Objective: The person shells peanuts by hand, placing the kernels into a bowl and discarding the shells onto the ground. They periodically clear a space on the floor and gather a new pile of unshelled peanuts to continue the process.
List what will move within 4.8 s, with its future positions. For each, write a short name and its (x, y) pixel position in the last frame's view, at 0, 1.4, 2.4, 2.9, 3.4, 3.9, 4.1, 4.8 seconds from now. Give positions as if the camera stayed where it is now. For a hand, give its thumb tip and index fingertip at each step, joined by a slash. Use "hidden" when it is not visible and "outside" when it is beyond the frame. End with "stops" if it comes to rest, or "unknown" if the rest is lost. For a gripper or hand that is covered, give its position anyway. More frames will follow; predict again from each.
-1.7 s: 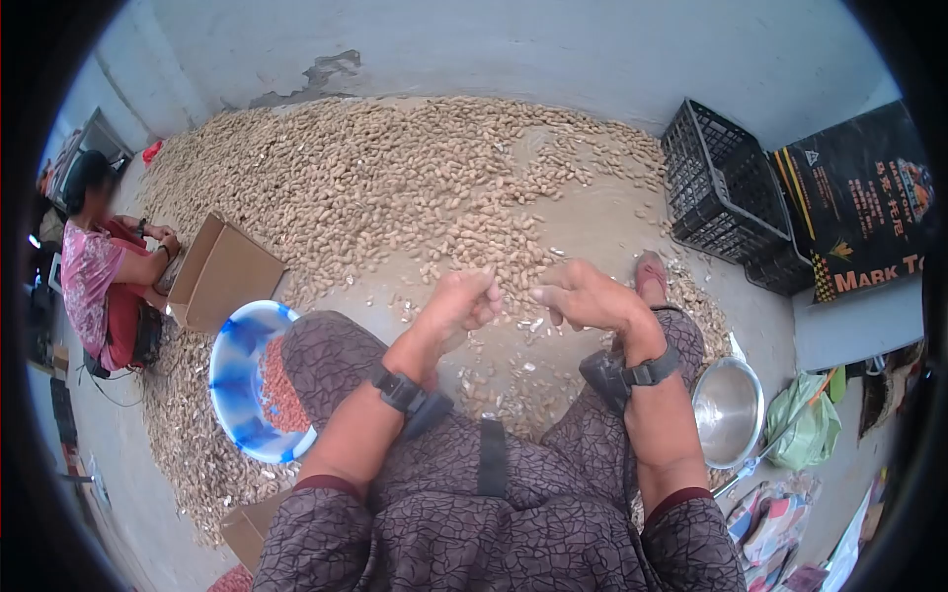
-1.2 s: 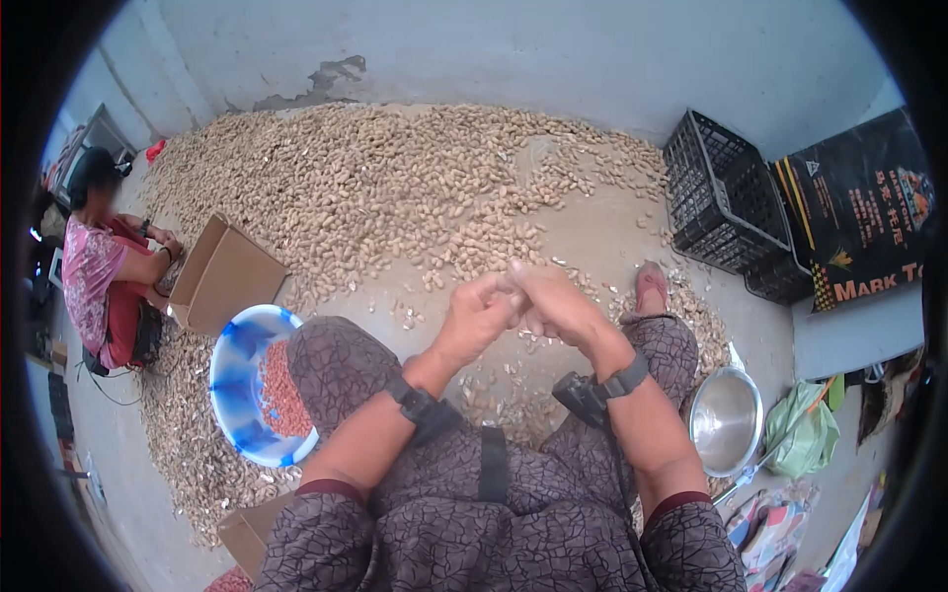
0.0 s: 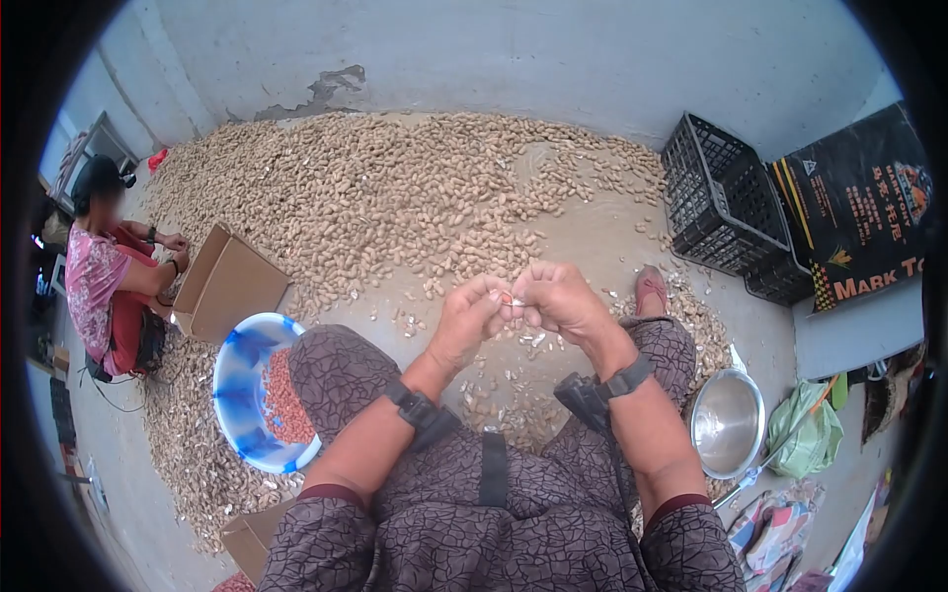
left hand: (499, 292)/(510, 287) (522, 310)/(535, 313) (494, 283)/(504, 292) (502, 291)/(510, 269) (490, 276)/(502, 281) (493, 291)/(509, 292) (500, 293)/(515, 288) (494, 292)/(521, 297)
right hand: (518, 288)/(517, 294) (535, 258)/(527, 303) (509, 292)/(505, 288) (518, 278)/(513, 276) (508, 278)/(500, 285) (503, 295)/(499, 291) (501, 299)/(489, 287) (493, 306)/(479, 296)

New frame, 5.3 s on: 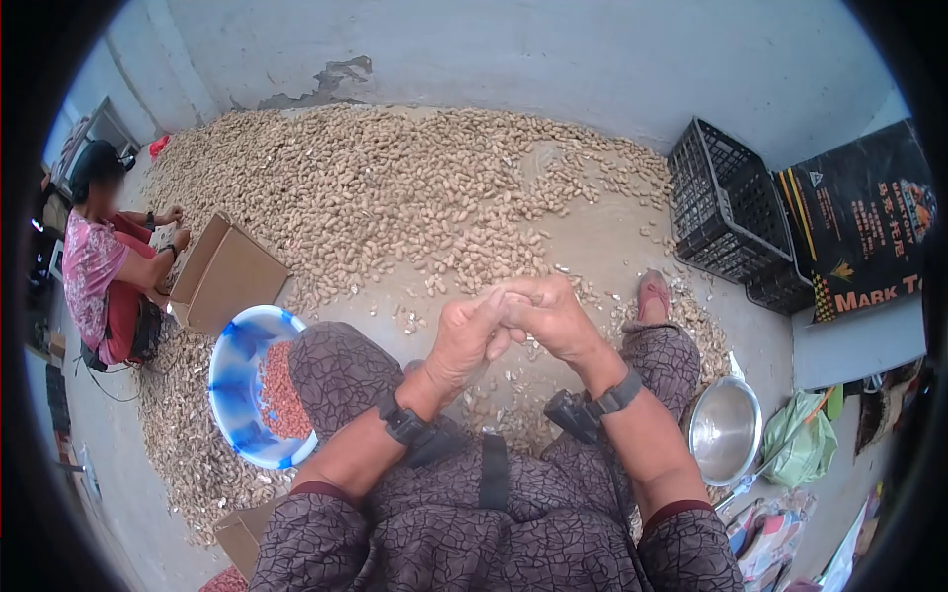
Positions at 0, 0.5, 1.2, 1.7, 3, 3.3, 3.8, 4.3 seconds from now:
peanut pod: hidden (499, 289) (498, 299) (500, 296) (513, 302) hidden hidden hidden
left hand: (499, 293)/(527, 304) (500, 289)/(516, 298) (488, 278)/(501, 292) (484, 278)/(499, 283) (506, 301)/(519, 310) (472, 268)/(484, 285) (443, 183)/(453, 193) (433, 181)/(444, 194)
right hand: (498, 307)/(487, 302) (506, 292)/(501, 291) (504, 300)/(494, 299) (509, 291)/(500, 295) (527, 301)/(521, 302) (542, 346)/(551, 354) (565, 279)/(578, 262) (522, 282)/(529, 267)

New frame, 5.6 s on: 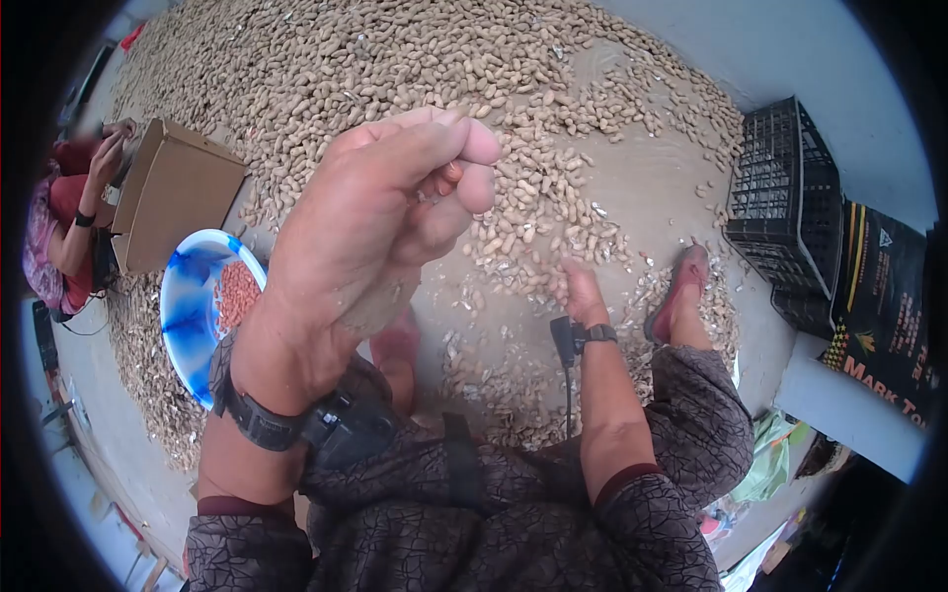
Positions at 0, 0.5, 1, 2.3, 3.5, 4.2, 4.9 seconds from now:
handful of unshelled peanuts: hidden hidden hidden (612, 396) (596, 400) (599, 411) (602, 423)
peanut pod: hidden hidden hidden (586, 370) (586, 373) (592, 423) hidden
left hand: (453, 114)/(483, 149) (455, 113)/(481, 146) (477, 122)/(502, 159) (568, 362)/(573, 361) (583, 377)/(588, 383) (536, 349)/(557, 358) (572, 358)/(572, 369)
right hand: (561, 253)/(552, 263) (544, 235)/(548, 225) (542, 244)/(540, 238) (593, 404)/(605, 388) (608, 369)/(591, 357) (611, 435)/(598, 434) (598, 381)/(569, 385)

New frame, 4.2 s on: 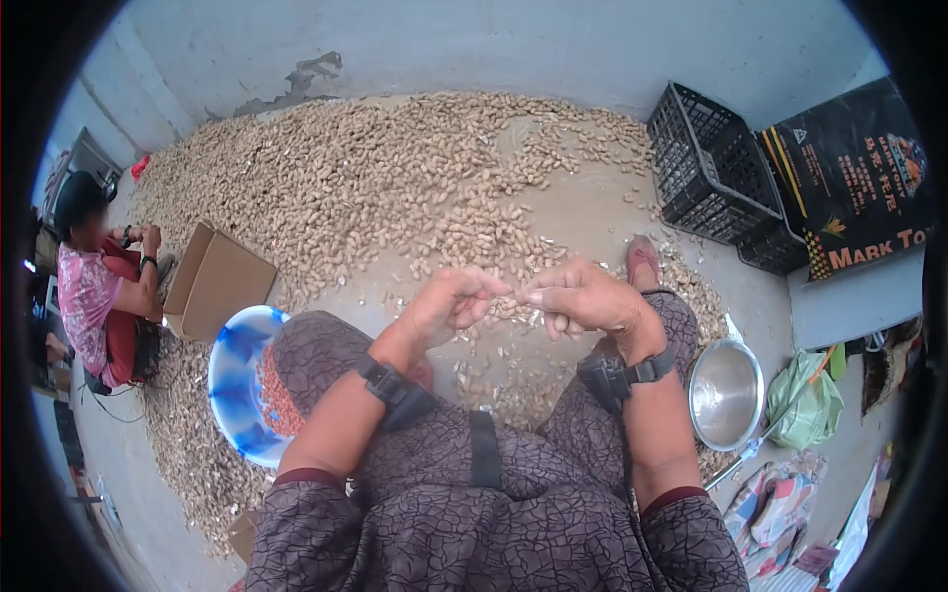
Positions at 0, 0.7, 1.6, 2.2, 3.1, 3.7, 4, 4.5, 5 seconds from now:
peanut pod: hidden hidden hidden hidden (509, 255) (526, 260) (526, 263) (527, 268) (528, 272)
left hand: (479, 282)/(499, 289) (497, 271)/(506, 286) (230, 303)/(245, 310) (235, 270)/(252, 263) (509, 264)/(525, 253) (530, 290)/(549, 254) (528, 291)/(543, 256) (528, 289)/(551, 265) (535, 288)/(552, 275)
right hand: (532, 298)/(533, 313) (508, 267)/(500, 287) unknown

